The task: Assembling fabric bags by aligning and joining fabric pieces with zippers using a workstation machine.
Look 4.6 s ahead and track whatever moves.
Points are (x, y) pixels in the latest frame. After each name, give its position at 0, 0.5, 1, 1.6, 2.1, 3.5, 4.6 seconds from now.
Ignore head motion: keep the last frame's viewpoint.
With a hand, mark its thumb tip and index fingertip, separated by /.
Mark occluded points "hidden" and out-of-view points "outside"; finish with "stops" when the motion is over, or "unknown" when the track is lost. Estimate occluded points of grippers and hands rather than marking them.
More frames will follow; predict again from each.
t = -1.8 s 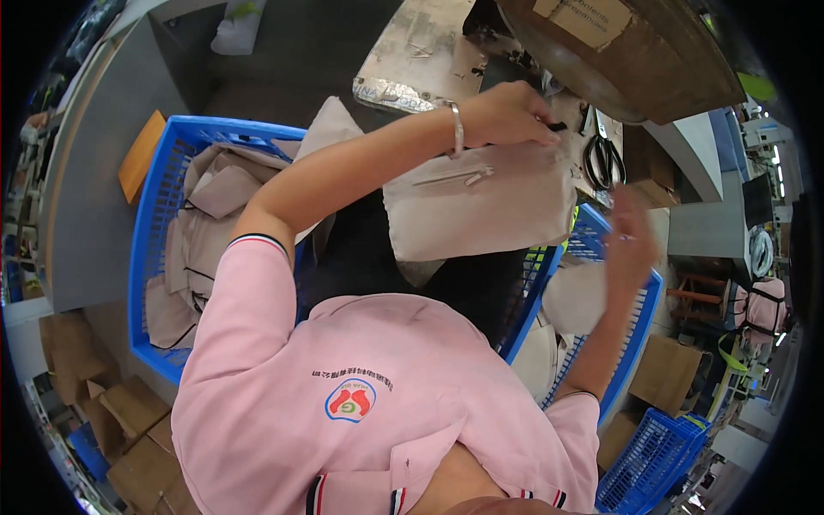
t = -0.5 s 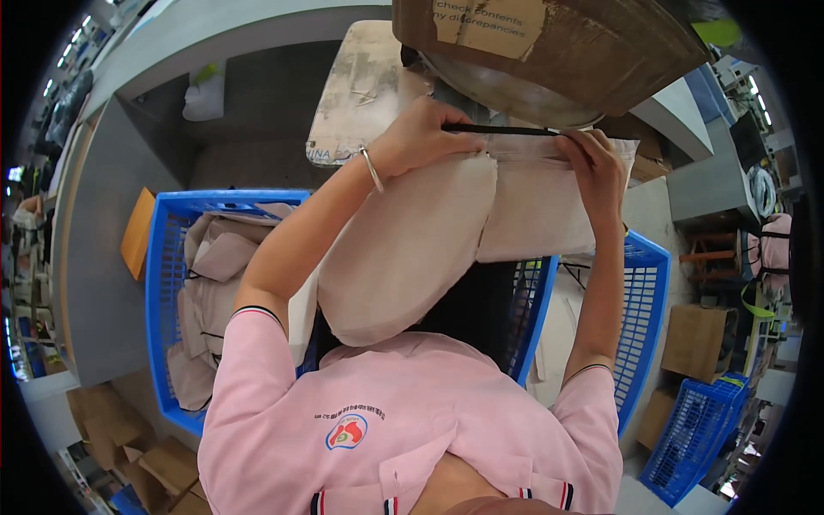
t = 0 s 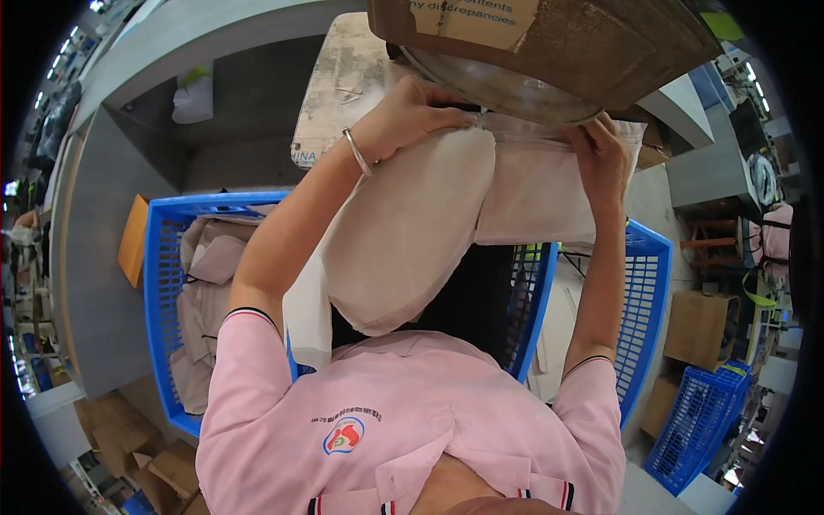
beige zippered fabric panel: (409, 225) (423, 248) (506, 255) (560, 212) (562, 183) hidden hidden
beige zippered fabric panel: (306, 309) (306, 309) (352, 314) (439, 298) (460, 242) (380, 290) (549, 213)
beige zippered fabric panel: hidden hidden hidden (313, 306) (313, 306) (313, 306) (405, 241)
left hand: (469, 117)/(473, 111) (488, 159)/(469, 150) (457, 208)/(455, 192) (477, 201)/(476, 185) (463, 130)/(466, 123) (528, 276)/(525, 271) (451, 141)/(444, 132)
right hand: (566, 123)/(570, 116) (583, 204)/(579, 184) (501, 199)/(503, 189) (577, 156)/(581, 145) (570, 137)/(574, 128) (431, 249)/(433, 223) (567, 141)/(573, 146)

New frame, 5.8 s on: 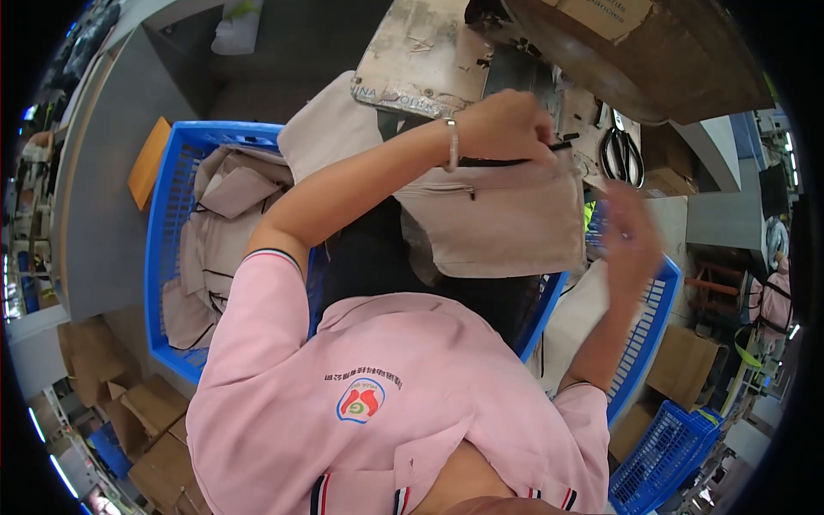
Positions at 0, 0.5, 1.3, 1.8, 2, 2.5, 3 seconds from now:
beige zippered fabric panel: (496, 216) (501, 242) (586, 206) (601, 179) (606, 183) (630, 201) hidden
beige zippered fabric panel: (328, 131) (360, 179) (489, 257) (527, 201) (537, 198) (511, 185) (561, 264)
left hand: (547, 160)/(536, 140) (449, 179)/(419, 169) (516, 177)/(512, 171) (535, 106)/(530, 97) (540, 103)/(537, 94) (521, 89)/(512, 92) (597, 209)/(582, 191)
right hand: (609, 212)/(605, 192) (501, 208)/(511, 209) (620, 158)/(626, 160) (623, 131)/(628, 134) (627, 130)/(630, 130) (676, 180)/(680, 184) (477, 202)/(482, 176)

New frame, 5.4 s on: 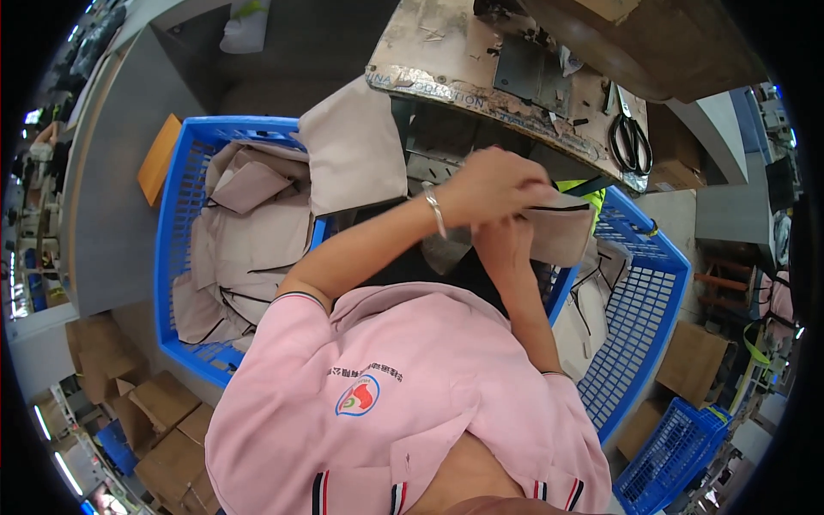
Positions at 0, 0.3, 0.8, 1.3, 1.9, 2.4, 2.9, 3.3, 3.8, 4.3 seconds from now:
beige zippered fabric panel: (541, 225) (512, 223) (521, 222) (589, 212) (629, 160) (635, 152) hidden hidden hidden hidden
beige zippered fabric panel: (354, 144) (356, 159) (352, 270) (429, 220) (469, 164) (474, 150) (491, 208) (526, 239) (530, 259) (628, 263)
beige zippered fabric panel: hidden hidden hidden hidden (334, 99) (334, 99) (334, 99) (354, 132) (309, 288) (456, 249)
left hand: (547, 196)/(535, 193) (433, 179)/(410, 177) (389, 254)/(383, 250) (471, 179)/(465, 169) (535, 83)/(534, 80) (519, 49)/(521, 48) (579, 169)/(568, 153) (440, 173)/(428, 173) (356, 273)/(371, 238) (460, 220)/(465, 205)
right hand: (476, 201)/(481, 189) (481, 225)/(494, 229) (490, 223)/(499, 223) (596, 187)/(605, 190) (634, 111)/(639, 122) (664, 120)/(668, 126) (585, 200)/(588, 193) (582, 239)/(587, 239) (546, 255)/(554, 253) (629, 243)/(662, 229)

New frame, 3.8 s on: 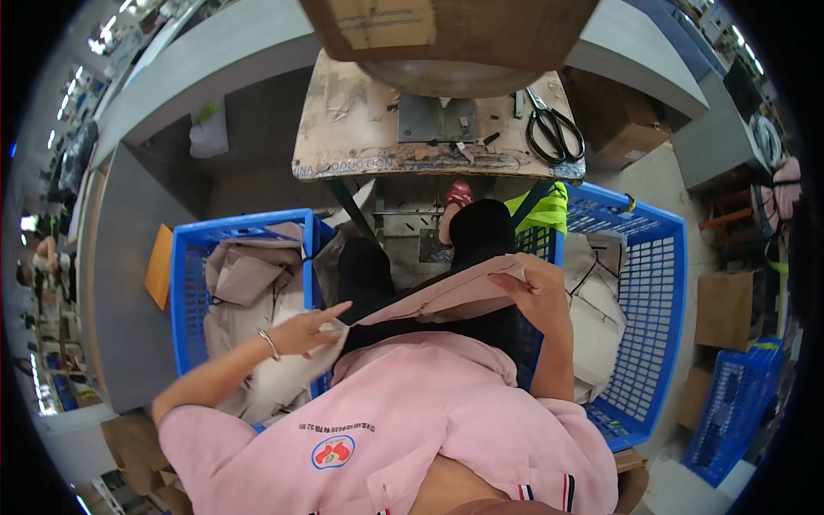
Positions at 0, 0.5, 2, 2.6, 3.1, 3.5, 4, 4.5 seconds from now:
beige zippered fabric panel: (444, 294) (530, 267) (524, 160) hidden hidden hidden hidden hidden
beige zippered fabric panel: (294, 360) (380, 303) (415, 218) (402, 228) (488, 230) (503, 204) (508, 180) (535, 167)
beige zippered fabric panel: hidden hidden hidden (305, 245) (372, 241) (382, 249) (425, 232) (421, 203)
left hand: (339, 340)/(347, 306) (402, 272)/(406, 257) (422, 116)/(437, 105) (476, 156)/(464, 138) (427, 211)/(432, 192) (426, 222)/(448, 216) (434, 164)/(430, 164) (433, 119)/(436, 117)
right hand: (493, 278)/(502, 273) (573, 235)/(602, 206) (482, 111)/(483, 101) (473, 209)/(467, 194) (500, 173)/(505, 165) (518, 163)/(526, 154) (527, 127)/(533, 121) (523, 107)/(531, 101)

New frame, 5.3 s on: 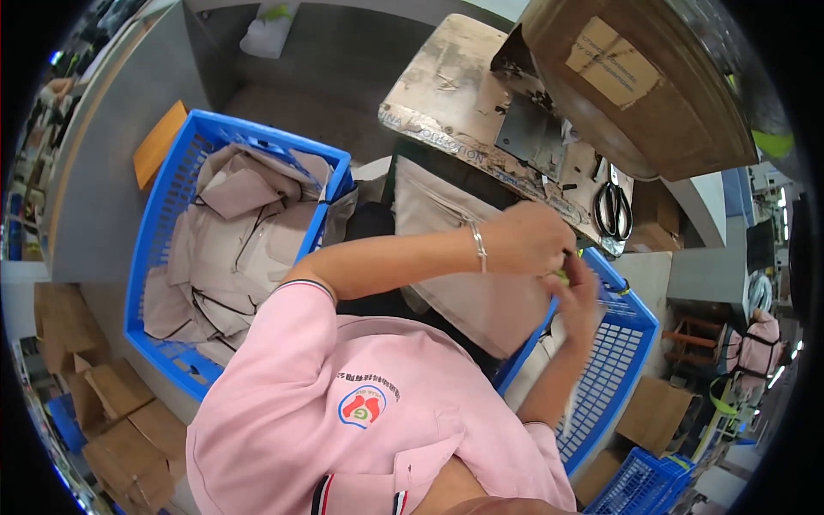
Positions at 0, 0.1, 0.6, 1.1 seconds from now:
beige zippered fabric panel: (470, 264) (474, 267) (525, 291) (507, 282)
left hand: (551, 252)/(546, 244) (558, 269)/(553, 256) (481, 195)/(483, 195) (508, 206)/(510, 211)
right hand: (566, 263)/(577, 239) (545, 273)/(547, 260) (608, 304)/(610, 290) (556, 257)/(587, 234)

